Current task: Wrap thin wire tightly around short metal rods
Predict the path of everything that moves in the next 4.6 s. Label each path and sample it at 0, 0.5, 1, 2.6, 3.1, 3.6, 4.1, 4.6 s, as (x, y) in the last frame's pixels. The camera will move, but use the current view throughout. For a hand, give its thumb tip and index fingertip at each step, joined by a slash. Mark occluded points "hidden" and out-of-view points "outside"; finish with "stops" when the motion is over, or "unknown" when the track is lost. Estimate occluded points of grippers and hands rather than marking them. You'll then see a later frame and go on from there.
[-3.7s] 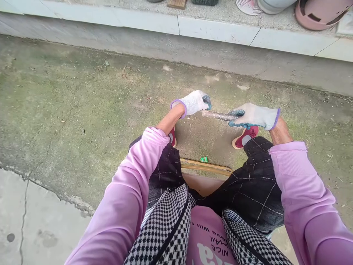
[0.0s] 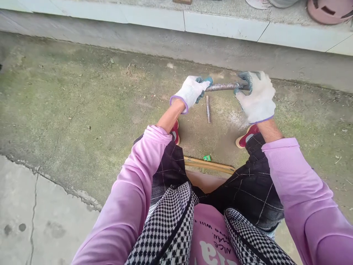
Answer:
long wire-wrapped metal rod: (226, 86) (222, 81) (222, 84) (225, 93) (224, 111) (225, 123) hidden hidden
thin wire: hidden hidden hidden (211, 60) (191, 79) (164, 103) (195, 144) (176, 159)
left hand: (214, 78)/(205, 85) (200, 55)/(204, 67) (215, 70)/(215, 74) (211, 86)/(214, 79) (200, 93)/(207, 89) (187, 114)/(185, 104) (196, 155)/(191, 131) (174, 149)/(169, 151)
right hand: (232, 94)/(234, 82) (232, 95)/(233, 87) (223, 99)/(232, 102) (231, 114)/(235, 117) (236, 127)/(236, 124) (234, 137)/(236, 134) unknown

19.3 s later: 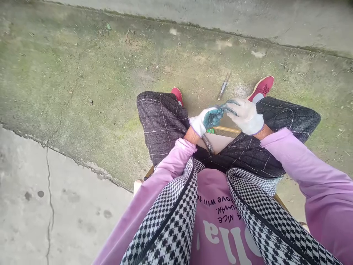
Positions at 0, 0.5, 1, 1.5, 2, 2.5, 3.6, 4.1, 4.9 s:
thin wire: (222, 108) (223, 110) (226, 115) (224, 111) (225, 112) (226, 114) (224, 109) stops
left hand: (222, 111)/(218, 110) (227, 110)/(217, 113) (221, 119)/(222, 118) (227, 113)/(219, 113) (226, 116)/(221, 116) (222, 116)/(222, 115) (224, 108)/(218, 109) (226, 113)/(223, 113) (230, 101)/(221, 108)

